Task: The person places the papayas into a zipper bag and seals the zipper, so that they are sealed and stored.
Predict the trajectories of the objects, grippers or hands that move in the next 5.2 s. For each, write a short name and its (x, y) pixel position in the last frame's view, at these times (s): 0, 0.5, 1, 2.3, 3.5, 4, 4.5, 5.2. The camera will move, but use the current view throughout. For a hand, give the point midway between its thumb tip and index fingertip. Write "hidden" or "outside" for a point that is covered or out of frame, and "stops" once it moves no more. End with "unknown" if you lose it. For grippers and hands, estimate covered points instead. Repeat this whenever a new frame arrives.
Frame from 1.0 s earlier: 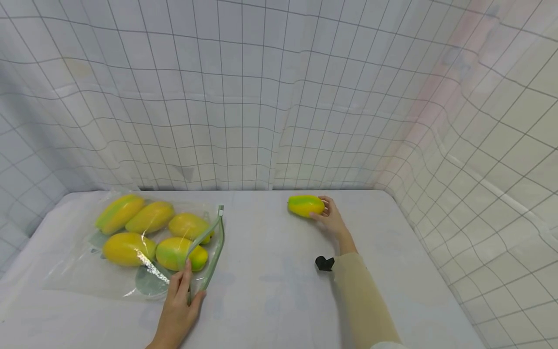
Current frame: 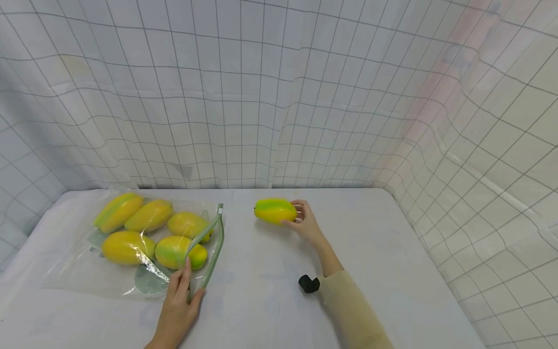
yellow-green papaya: (276, 210) (253, 231) (237, 252) (212, 258) (189, 261) (183, 261) (178, 261) (175, 260)
right hand: (278, 211) (257, 230) (241, 251) (213, 255) (194, 254) (191, 251) stops

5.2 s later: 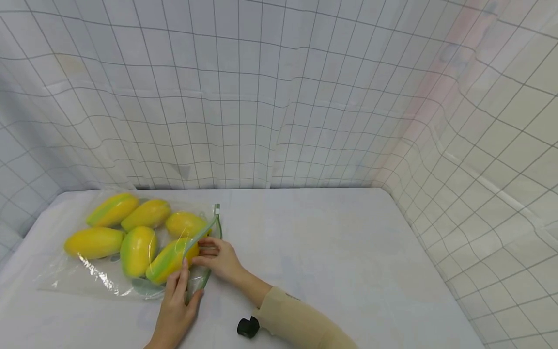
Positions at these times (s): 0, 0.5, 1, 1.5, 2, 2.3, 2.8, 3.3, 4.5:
left hand: (186, 275) (186, 275) (186, 275) (186, 274) (189, 272) (184, 248) (189, 198) (202, 200) (208, 205)
right hand: (187, 249) (215, 214) (211, 209) stops

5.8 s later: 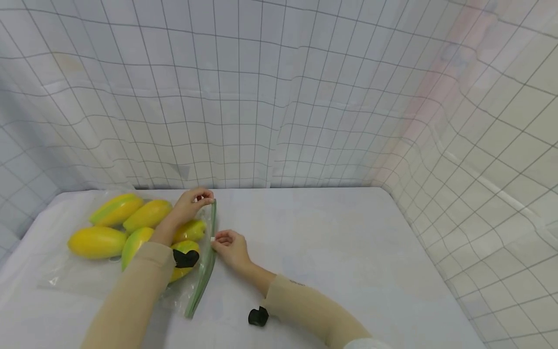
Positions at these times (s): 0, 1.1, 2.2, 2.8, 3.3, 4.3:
left hand: (204, 199) (200, 194) (197, 190) (197, 191) (198, 192) (135, 182)
right hand: (204, 241) (193, 285) (191, 301) (205, 231) (198, 228) (198, 229)

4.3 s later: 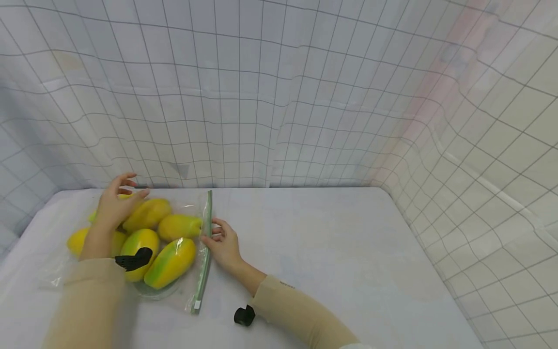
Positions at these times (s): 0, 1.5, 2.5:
yellow-green papaya: (171, 264) (175, 263) (244, 265)
clear zipper bag with green seal: (132, 247) (137, 248) (206, 251)
left hand: (134, 181) (82, 220) (145, 240)
right hand: (197, 229) (201, 229) (259, 227)

